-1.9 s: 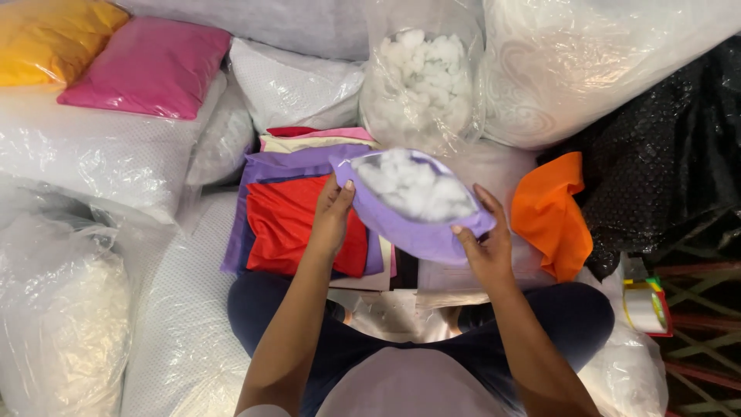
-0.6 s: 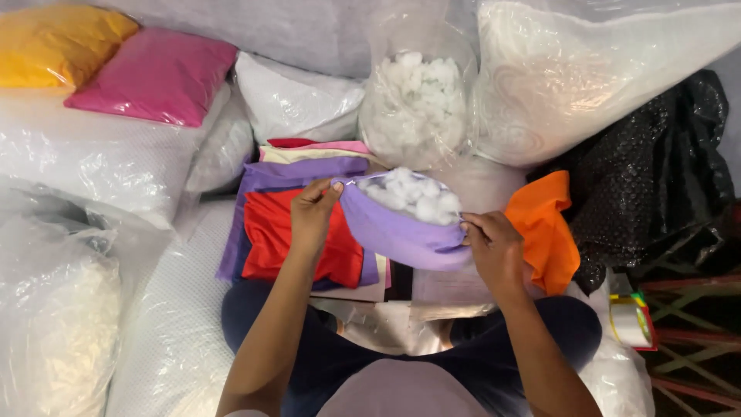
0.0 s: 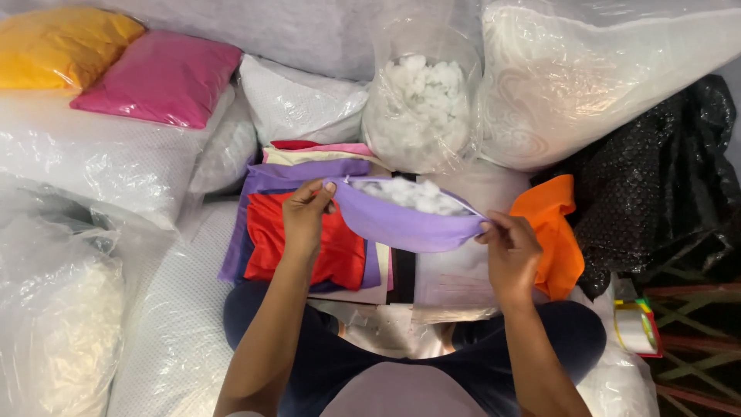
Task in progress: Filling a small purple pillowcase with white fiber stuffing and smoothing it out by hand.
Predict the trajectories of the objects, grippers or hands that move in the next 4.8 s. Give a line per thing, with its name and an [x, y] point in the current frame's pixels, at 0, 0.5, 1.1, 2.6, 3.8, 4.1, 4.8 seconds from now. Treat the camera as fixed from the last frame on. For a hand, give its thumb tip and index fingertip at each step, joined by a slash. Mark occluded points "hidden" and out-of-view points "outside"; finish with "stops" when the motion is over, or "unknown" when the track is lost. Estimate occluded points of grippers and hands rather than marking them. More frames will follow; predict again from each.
small purple pillowcase: [408, 214] [409, 219] [409, 214] [410, 229] [402, 240] stops
left hand: [330, 188]/[332, 181] [348, 193]/[347, 186] [334, 188]/[335, 183] [334, 188]/[333, 175] [363, 242]/[352, 228] [364, 241]/[348, 223] [368, 232]/[354, 211]
right hand: [486, 222]/[488, 215] [481, 219]/[482, 212] [487, 219]/[486, 213] [391, 279]/[388, 272] [394, 243]/[398, 218] [392, 245]/[397, 220] [378, 242]/[381, 218]

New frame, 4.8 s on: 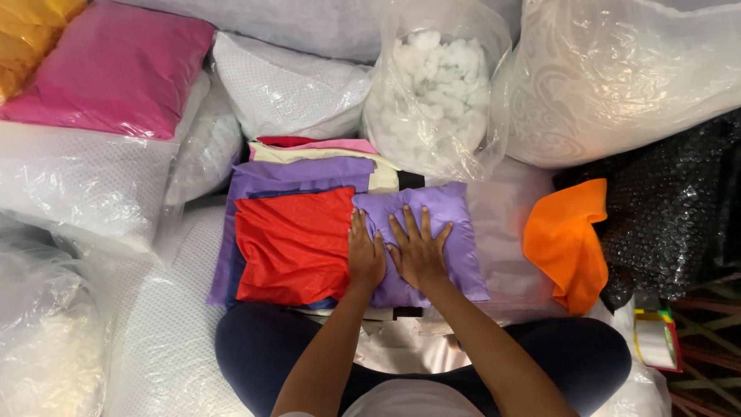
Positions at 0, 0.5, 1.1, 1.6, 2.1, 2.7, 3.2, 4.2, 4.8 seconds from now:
small purple pillowcase: [417, 243] [422, 247] [433, 244] [421, 250] [402, 243] [435, 233] [436, 236] [450, 240] [444, 245]
left hand: [378, 236]/[362, 212] [372, 233]/[349, 213] [384, 218]/[374, 211] [399, 223]/[340, 195] [376, 215]/[340, 191] [367, 193]/[360, 196] [408, 231]/[403, 187] [436, 267]/[453, 224] [428, 250]/[409, 230]
right hand: [391, 248]/[393, 220] [422, 278]/[410, 250] unknown

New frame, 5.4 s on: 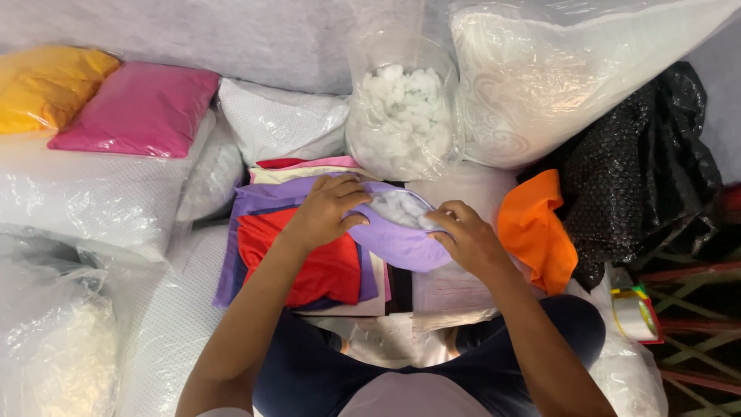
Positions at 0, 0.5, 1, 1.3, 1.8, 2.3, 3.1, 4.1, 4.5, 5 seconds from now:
small purple pillowcase: [401, 226] [399, 225] [400, 224] [402, 222] [396, 218] [415, 238] [399, 251] [406, 258] [406, 259] [404, 239]
left hand: [371, 224]/[369, 202] [366, 215]/[353, 201] [377, 226]/[376, 218] [373, 215]/[369, 214] [350, 207]/[344, 193] [345, 235]/[336, 227] [359, 241]/[339, 229] [360, 257]/[353, 242] [361, 258]/[354, 247] [349, 230]/[357, 231]
right hand: [435, 234]/[435, 225] [430, 240]/[423, 222] [433, 237]/[434, 226] [440, 239]/[446, 230] [385, 271]/[384, 270] [414, 256]/[423, 230] [414, 249]/[425, 225] [369, 258]/[373, 231] [391, 264]/[399, 236] [356, 302]/[367, 257]

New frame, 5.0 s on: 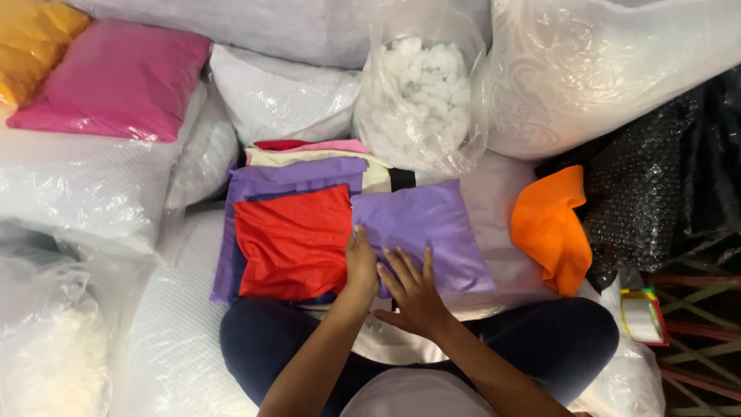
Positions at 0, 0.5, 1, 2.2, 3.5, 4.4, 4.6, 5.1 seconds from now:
small purple pillowcase: [419, 240] [424, 228] [422, 240] [427, 245] [388, 256] [363, 247] [361, 246] [366, 242]
clump of white fiber stuffing: hidden hidden hidden hidden hidden [425, 117] [435, 107] [467, 82]
left hand: [359, 227]/[366, 225] [342, 226]/[313, 201] [354, 215]/[353, 215] [367, 235]/[364, 229] [333, 238]/[353, 226] [319, 223]/[313, 211] [318, 223]/[313, 211] [326, 213]/[308, 192]
right hand: [368, 309]/[381, 261] [440, 240]/[438, 224] [463, 252]/[478, 222] [485, 239]/[495, 241] [451, 120]/[447, 113] [419, 119]/[424, 113] [428, 109]/[435, 104] [467, 91]/[470, 91]

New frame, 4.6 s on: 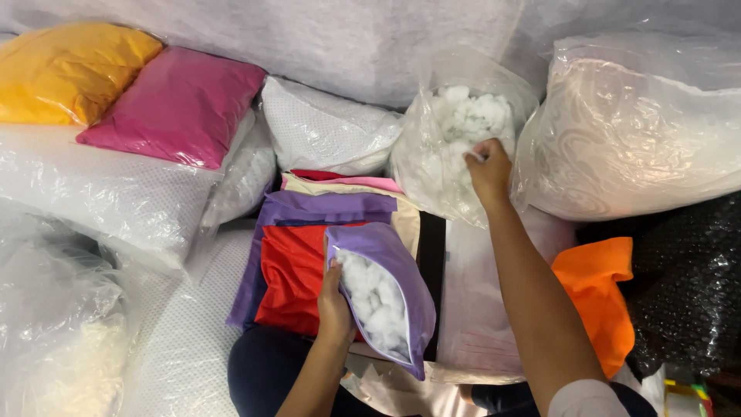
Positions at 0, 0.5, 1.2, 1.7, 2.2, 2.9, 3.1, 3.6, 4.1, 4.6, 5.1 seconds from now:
small purple pillowcase: [381, 294] [387, 294] [390, 295] [404, 289] [408, 289] [407, 285] [409, 280] [414, 293] [404, 284] stops
clump of white fiber stuffing: [476, 155] [513, 140] [369, 280] hidden hidden hidden hidden hidden hidden hidden hidden
left hand: [341, 265]/[338, 249] [350, 260]/[335, 232] [350, 262]/[332, 234] [395, 269]/[358, 214] [380, 246]/[374, 215] [396, 271]/[379, 234] [392, 264]/[383, 217] [395, 263]/[376, 225] [369, 245]/[364, 221] [398, 282]/[367, 224] [389, 269]/[367, 228]
right hand: [468, 156]/[476, 152] [513, 149]/[515, 149] [395, 300]/[381, 278] [391, 302]/[396, 286] [418, 285]/[405, 281] [405, 303]/[414, 281] [412, 291]/[415, 278] [434, 308]/[434, 296] [426, 333]/[425, 306] [426, 334]/[422, 298] [424, 336]/[418, 309]

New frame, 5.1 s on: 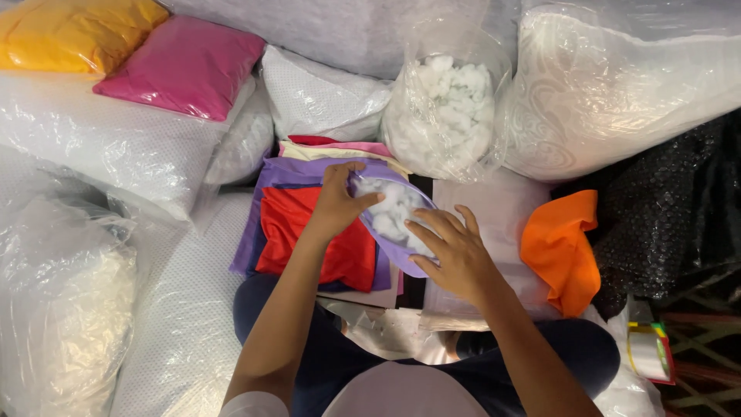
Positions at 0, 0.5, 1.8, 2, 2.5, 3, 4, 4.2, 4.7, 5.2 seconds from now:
small purple pillowcase: [396, 217] [398, 223] [391, 220] [391, 217] [395, 213] [400, 209] [415, 204] stops
clump of white fiber stuffing: hidden hidden hidden hidden hidden hidden hidden [479, 93] [481, 96] [458, 112]
left hand: [382, 203]/[363, 170] [365, 186]/[361, 174] [375, 205]/[354, 174] [373, 202]/[351, 173] [379, 194]/[347, 174] [373, 195]/[355, 174] [372, 194]/[369, 172] stops
right hand: [413, 256]/[407, 227] [405, 226]/[394, 214] [420, 259]/[414, 246] [419, 264]/[418, 254] [430, 245]/[429, 240] [433, 244]/[435, 236] [470, 103]/[477, 92] [471, 91]/[477, 90] [477, 116]/[471, 105] [470, 113]/[477, 106]

